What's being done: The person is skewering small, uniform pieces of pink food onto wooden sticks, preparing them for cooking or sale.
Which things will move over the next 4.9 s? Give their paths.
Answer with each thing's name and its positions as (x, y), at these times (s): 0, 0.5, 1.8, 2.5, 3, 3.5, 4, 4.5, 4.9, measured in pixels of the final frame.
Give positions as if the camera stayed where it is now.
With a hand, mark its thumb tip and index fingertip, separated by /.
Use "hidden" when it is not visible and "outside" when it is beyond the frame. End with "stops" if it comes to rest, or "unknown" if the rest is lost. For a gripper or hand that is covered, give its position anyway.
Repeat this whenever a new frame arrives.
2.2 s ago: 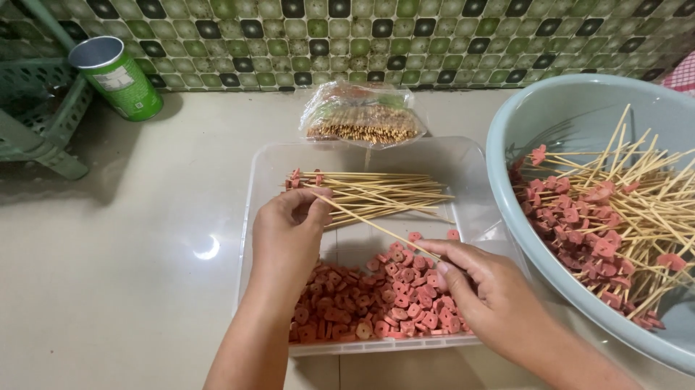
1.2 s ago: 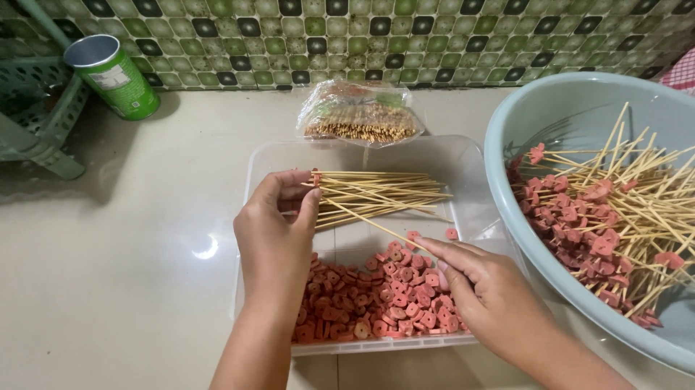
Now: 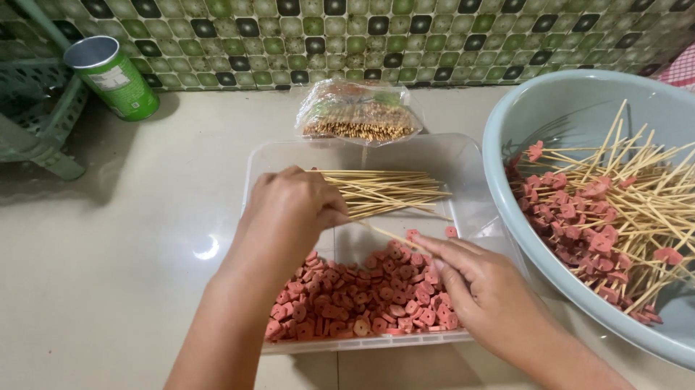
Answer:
wooden skewer: (375, 227) (368, 166) hidden hidden hidden hidden hidden hidden hidden
wooden skewer: hidden hidden hidden (392, 168) (390, 169) (343, 219) (381, 235) (381, 240) (380, 247)
left hand: (334, 212)/(337, 221) (314, 162)/(311, 167) (342, 136)/(347, 136) (480, 234)/(472, 251) (442, 220)/(436, 204) (239, 208)/(261, 190) (328, 237)/(327, 210) (326, 252)/(334, 230) (326, 257)/(335, 241)
right hand: (442, 267)/(411, 233) (431, 270)/(414, 230) (426, 271)/(411, 240) (424, 229)/(408, 198) (404, 181)/(388, 130) (389, 241)/(376, 229) (447, 262)/(428, 244) (453, 264)/(428, 249) (451, 264)/(425, 252)

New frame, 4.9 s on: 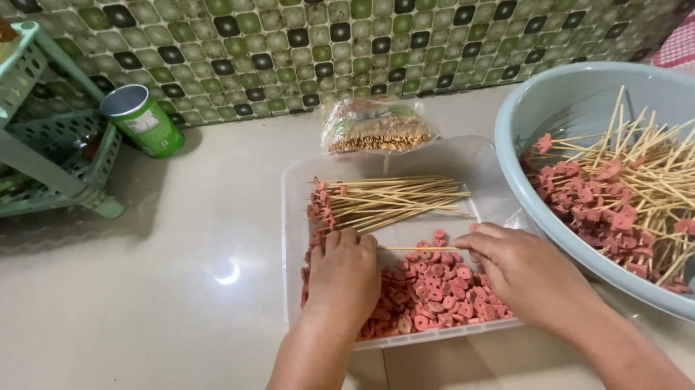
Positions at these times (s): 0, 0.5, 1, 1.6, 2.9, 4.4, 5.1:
left hand: (360, 263)/(365, 248) (360, 261)/(362, 257) (361, 265)/(361, 247) (353, 257)/(361, 246) (363, 264)/(359, 249) (353, 254)/(362, 248) (361, 254)/(358, 225)

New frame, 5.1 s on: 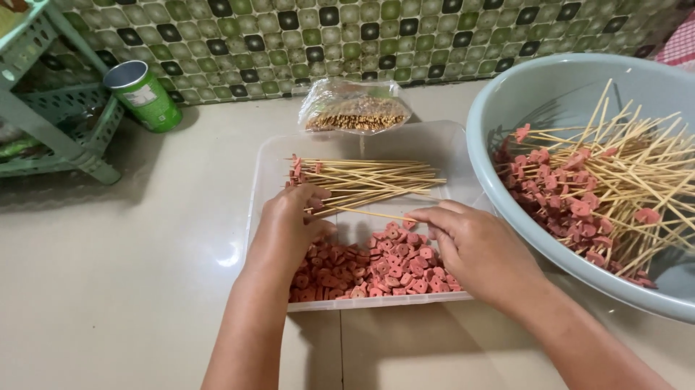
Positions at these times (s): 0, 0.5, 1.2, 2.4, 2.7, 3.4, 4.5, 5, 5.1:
wooden skewer: (369, 213) (371, 211) (361, 213) (366, 206) (365, 207) (367, 215) (377, 172) (385, 186) (386, 189)
pink food slice: hidden (303, 206) (302, 196) (322, 196) (326, 199) hidden hidden hidden hidden
left hand: (325, 227)/(324, 199) (314, 222)/(321, 191) (313, 205)/(314, 179) (308, 195)/(321, 180) (310, 195)/(328, 195) (338, 214)/(343, 211) (321, 165)/(327, 172) (347, 168)/(332, 165) (345, 155)/(335, 153)
right hand: (440, 232)/(413, 215) (441, 229)/(413, 214) (439, 232)/(411, 217) (443, 229)/(409, 212) (443, 230)/(409, 212) (440, 230)/(408, 214) (425, 230)/(408, 218) stops

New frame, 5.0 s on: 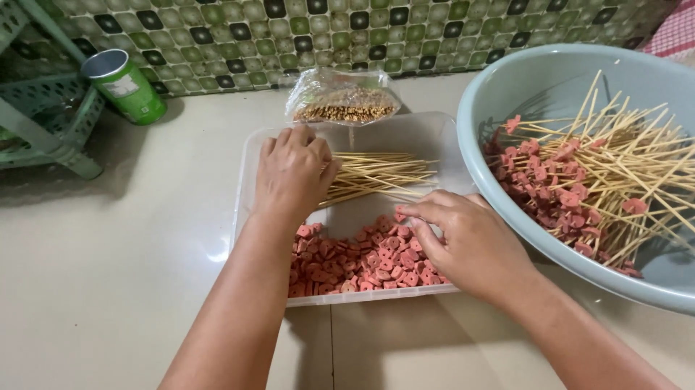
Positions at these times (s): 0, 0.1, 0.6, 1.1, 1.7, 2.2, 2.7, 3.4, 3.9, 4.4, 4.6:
wooden skewer: (377, 179) (379, 182) (388, 196) stops
clear plastic bag of skewers: (344, 97) (344, 97) (344, 97) (344, 97) (342, 99) (351, 80) (352, 58) (358, 93) stops
left hand: (337, 162)/(322, 159) (334, 148)/(324, 147) (325, 155)/(326, 118) (326, 155)/(322, 113) (317, 122)/(283, 114) (285, 73)/(306, 71) (299, 44)/(322, 20) (312, 81)/(299, 67) (367, 111)/(373, 97) (363, 132)/(362, 119) (361, 133)/(356, 123)
right hand: (417, 225)/(401, 214) (416, 225)/(402, 213) (415, 224)/(399, 214) (417, 226)/(399, 216) (421, 228)/(400, 219) (421, 230)/(409, 220) (414, 237)/(420, 237) (412, 232)/(409, 226) (417, 232)/(421, 239) (415, 235)/(418, 241) (415, 228)/(415, 229)

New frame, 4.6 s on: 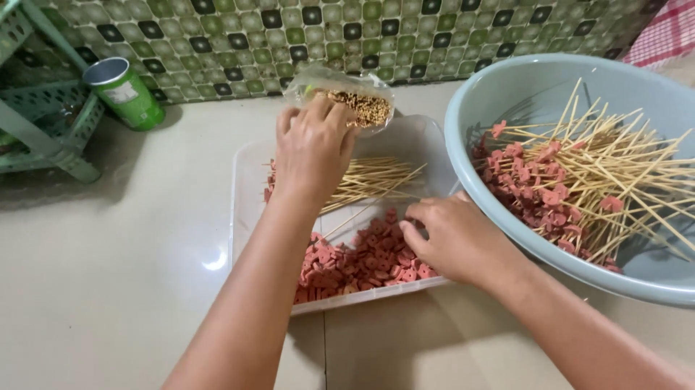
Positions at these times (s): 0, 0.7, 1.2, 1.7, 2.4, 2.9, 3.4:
left hand: (353, 131)/(348, 122) (346, 110)/(336, 111) (348, 109)/(341, 111) (353, 108)/(344, 118) (351, 107)/(355, 115) (360, 106)/(356, 112) (365, 118)/(364, 115)
right hand: (404, 222)/(406, 224) (391, 224)/(396, 236) (393, 224)/(391, 229) (403, 223)/(407, 239) (402, 224)/(401, 236) (402, 223)/(403, 238) (401, 225)/(417, 245)

